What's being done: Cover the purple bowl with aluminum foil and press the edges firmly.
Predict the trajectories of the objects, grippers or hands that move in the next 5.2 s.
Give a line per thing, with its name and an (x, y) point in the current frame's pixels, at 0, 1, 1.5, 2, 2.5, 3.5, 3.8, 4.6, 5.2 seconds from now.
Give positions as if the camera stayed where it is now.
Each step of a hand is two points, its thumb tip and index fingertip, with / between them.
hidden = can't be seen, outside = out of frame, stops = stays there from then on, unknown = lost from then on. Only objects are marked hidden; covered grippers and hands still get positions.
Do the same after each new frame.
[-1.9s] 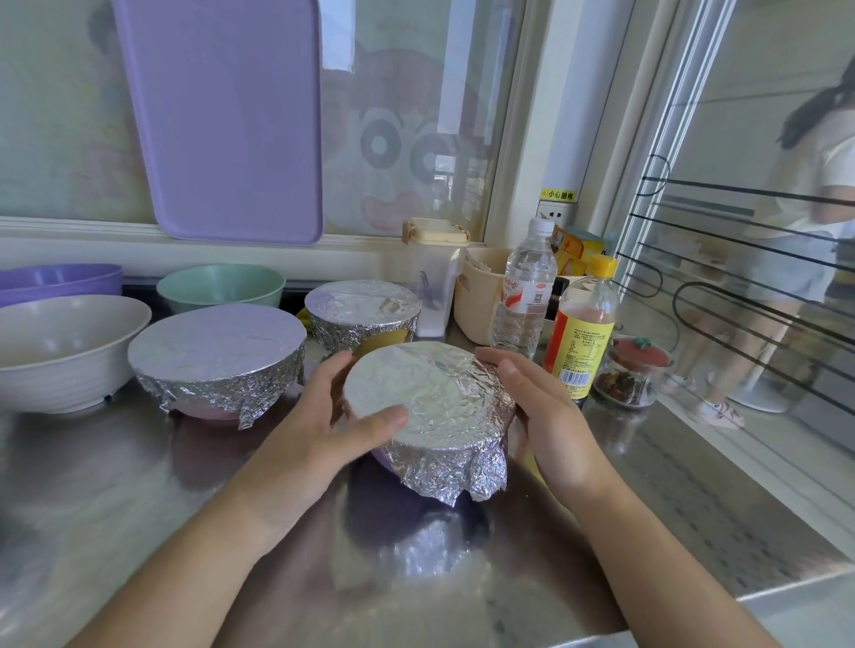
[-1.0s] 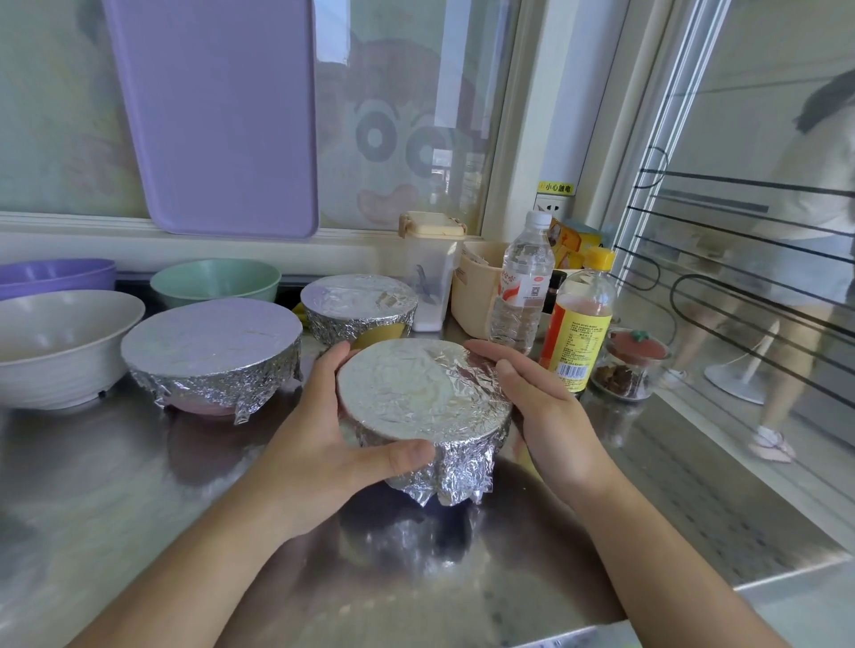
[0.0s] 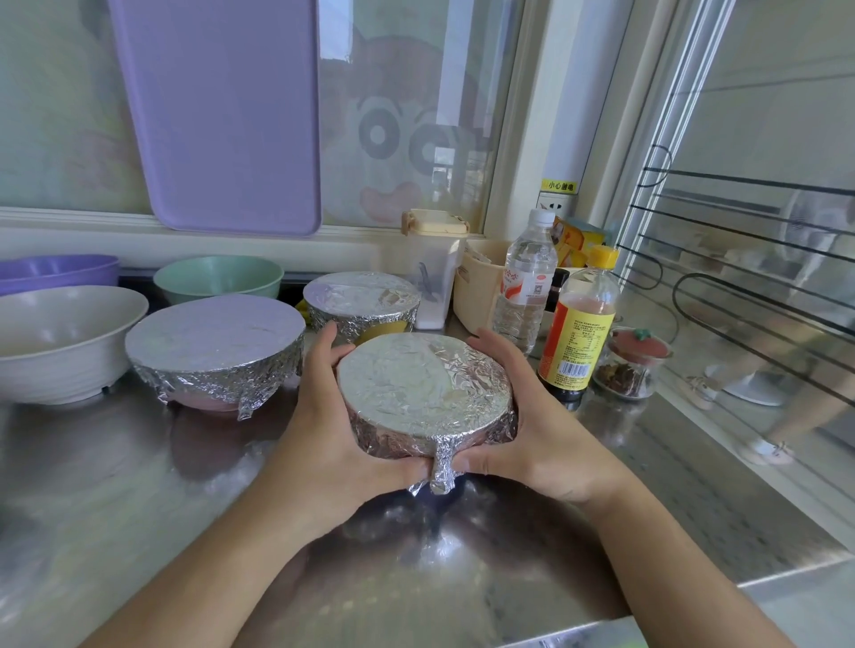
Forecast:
small purple bowl covered with foil: (425, 404) (422, 402) (422, 403) (422, 401) (413, 400) (415, 400) (413, 400) (399, 391) (407, 394)
left hand: (431, 476)/(331, 321) (456, 484)/(347, 315) (436, 491)/(340, 315) (427, 481)/(340, 313) (425, 481)/(327, 323) (434, 484)/(343, 311) (432, 482)/(337, 315) (428, 453)/(356, 338) (415, 458)/(342, 334)
right hand: (455, 468)/(477, 335) (453, 485)/(479, 327) (447, 470)/(478, 330) (443, 469)/(479, 329) (475, 440)/(480, 354) (454, 453)/(475, 342) (446, 456)/(477, 336) (464, 381)/(465, 340) (452, 431)/(473, 346)

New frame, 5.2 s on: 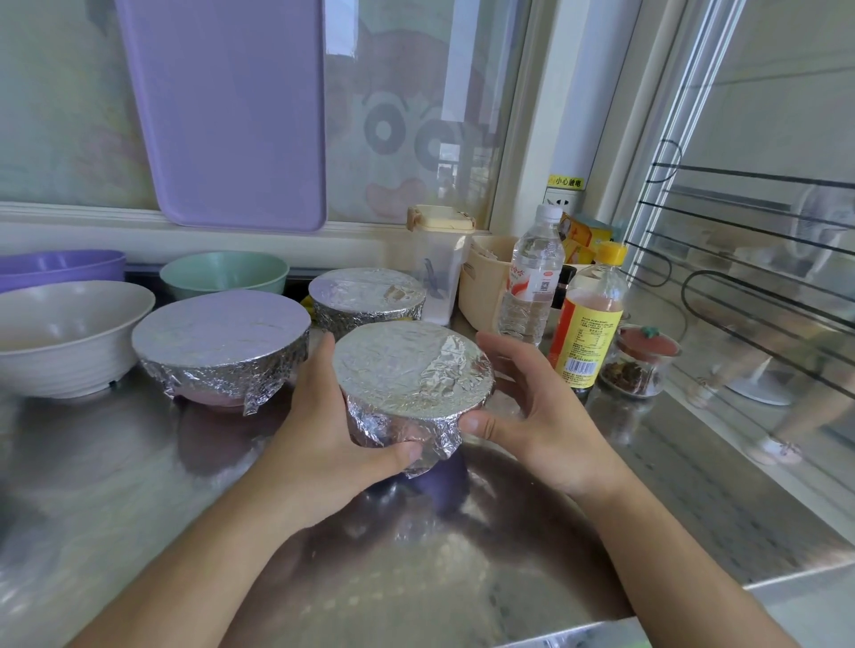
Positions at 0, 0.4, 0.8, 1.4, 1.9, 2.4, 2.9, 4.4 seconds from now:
small purple bowl covered with foil: (413, 390) (417, 390) (420, 388) (425, 388) (420, 388) (417, 387) (436, 398) (438, 391)
left hand: (421, 454)/(347, 330) (427, 456)/(353, 338) (444, 459)/(350, 331) (443, 479)/(350, 324) (437, 463)/(350, 335) (434, 451)/(346, 322) (439, 460)/(375, 328) (480, 439)/(396, 338)
right hand: (458, 428)/(479, 342) (449, 434)/(479, 338) (443, 451)/(481, 331) (435, 451)/(483, 322) (435, 460)/(482, 324) (496, 368)/(492, 326) (514, 356)/(493, 346) (485, 336)/(480, 330)

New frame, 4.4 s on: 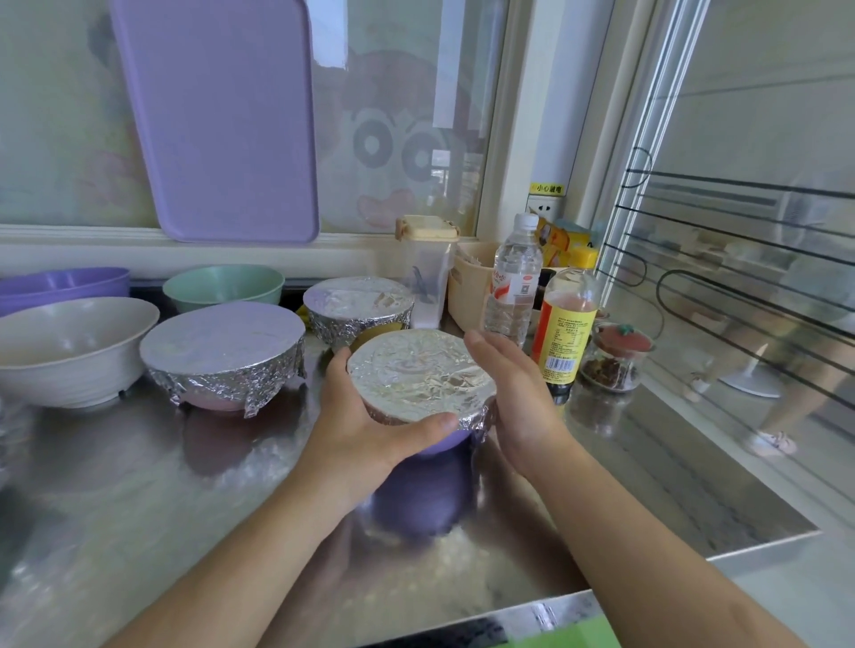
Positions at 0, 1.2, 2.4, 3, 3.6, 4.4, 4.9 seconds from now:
left hand: (458, 431)/(383, 342) (454, 447)/(397, 356) (407, 450)/(385, 363) (419, 456)/(390, 361) (437, 450)/(396, 359) (438, 460)/(378, 358) (421, 445)/(380, 355)
right hand: (465, 338)/(462, 333) (442, 437)/(463, 353) (464, 439)/(470, 354) (449, 447)/(469, 355) (444, 440)/(460, 360) (447, 454)/(467, 364) (448, 441)/(462, 358)

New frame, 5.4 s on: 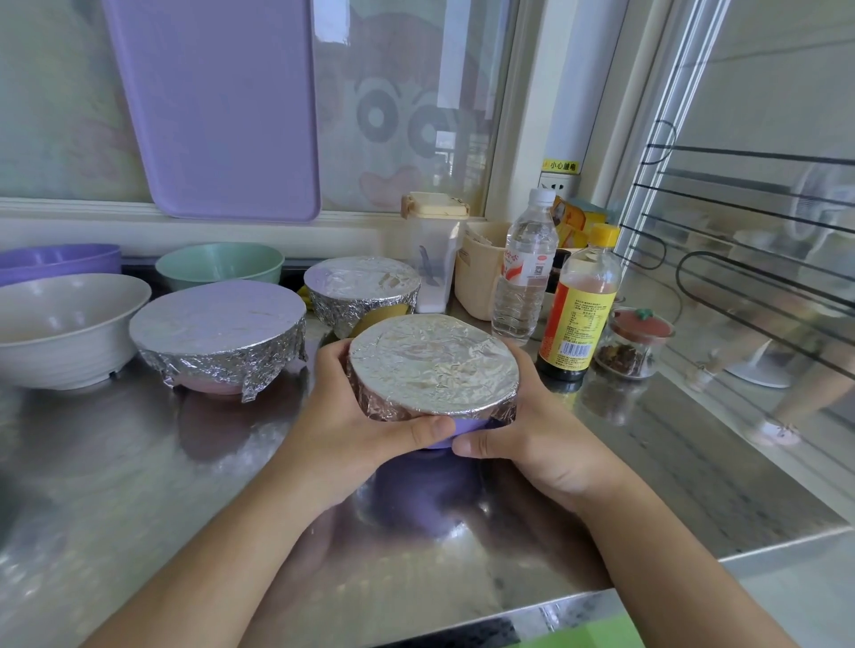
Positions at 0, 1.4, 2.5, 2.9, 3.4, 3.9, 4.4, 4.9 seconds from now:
left hand: (451, 439)/(373, 339) (453, 449)/(401, 348) (446, 422)/(365, 319) (461, 437)/(394, 323) (468, 437)/(400, 339) (461, 432)/(398, 347) (460, 432)/(390, 334) (453, 428)/(383, 334)
right hand: (457, 461)/(472, 347) (507, 347)/(471, 340) (506, 326)/(462, 328) (509, 329)/(461, 340) unknown

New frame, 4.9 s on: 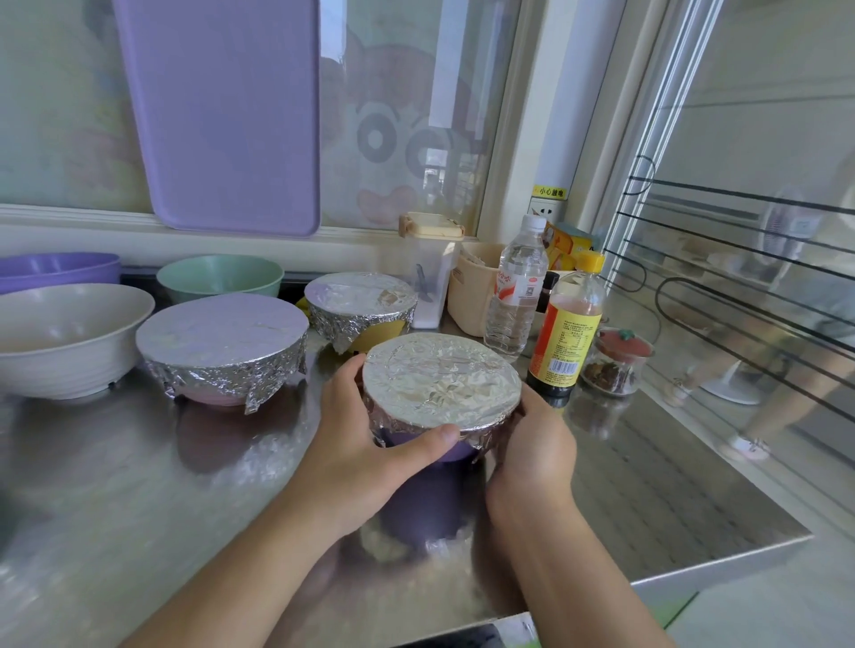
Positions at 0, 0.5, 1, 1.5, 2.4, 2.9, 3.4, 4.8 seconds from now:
small purple bowl covered with foil: (441, 397) (441, 395) (439, 399) (437, 398) (444, 397) (454, 385) (461, 356) (466, 346)
left hand: (455, 441)/(387, 350) (435, 428)/(411, 354) (456, 470)/(400, 359) (442, 479)/(392, 356) (442, 475)/(388, 366) (449, 433)/(395, 354) (442, 384)/(429, 349) (421, 391)/(423, 329)
right hand: (497, 389)/(481, 374) (509, 373)/(496, 342) (503, 359)/(475, 351) (497, 361)/(471, 355) (532, 366)/(493, 359) (527, 371)/(518, 368) (520, 361)/(520, 350) (513, 352)/(523, 344)

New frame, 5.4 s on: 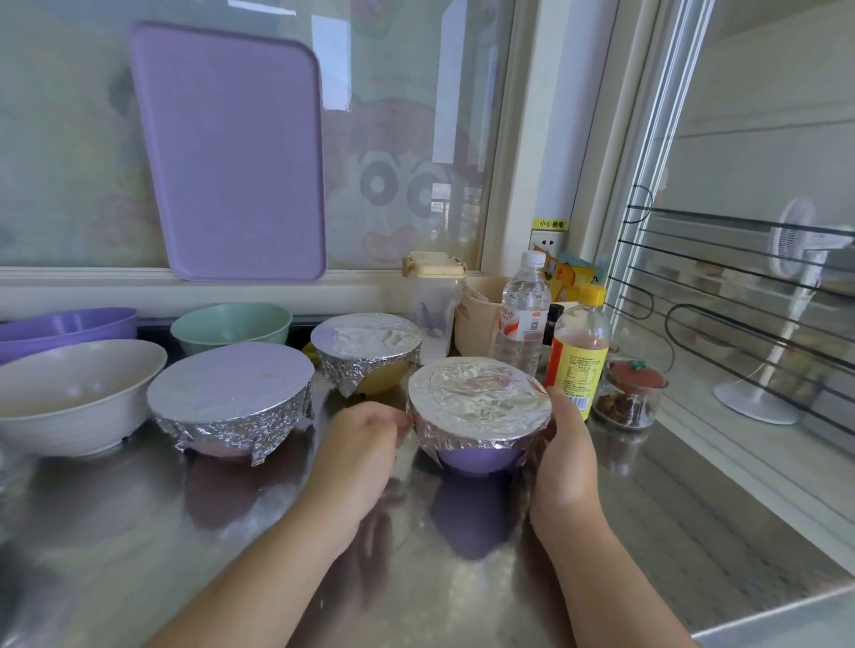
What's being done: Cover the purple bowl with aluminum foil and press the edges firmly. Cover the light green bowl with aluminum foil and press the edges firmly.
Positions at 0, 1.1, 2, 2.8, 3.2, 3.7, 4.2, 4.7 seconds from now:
small purple bowl covered with foil: (478, 414) (476, 415) (470, 412) (460, 396) (460, 393) (500, 385) (500, 385) hidden
light green bowl: (231, 327) (231, 327) (231, 327) (231, 327) (231, 327) (231, 327) (226, 325) (226, 293)
left hand: (388, 426)/(414, 416) (410, 382)/(442, 379) (409, 381)/(424, 381) (450, 396)/(426, 383) (422, 391)/(431, 393) (277, 387)/(293, 375) (182, 301)/(180, 307) (177, 285)/(177, 279)
right hand: (550, 393)/(525, 385) (544, 397)/(520, 388) (541, 400)/(518, 389) (523, 398)/(525, 385) (521, 404)/(521, 389) (389, 364)/(393, 337) (264, 302)/(264, 310) (271, 272)/(265, 273)

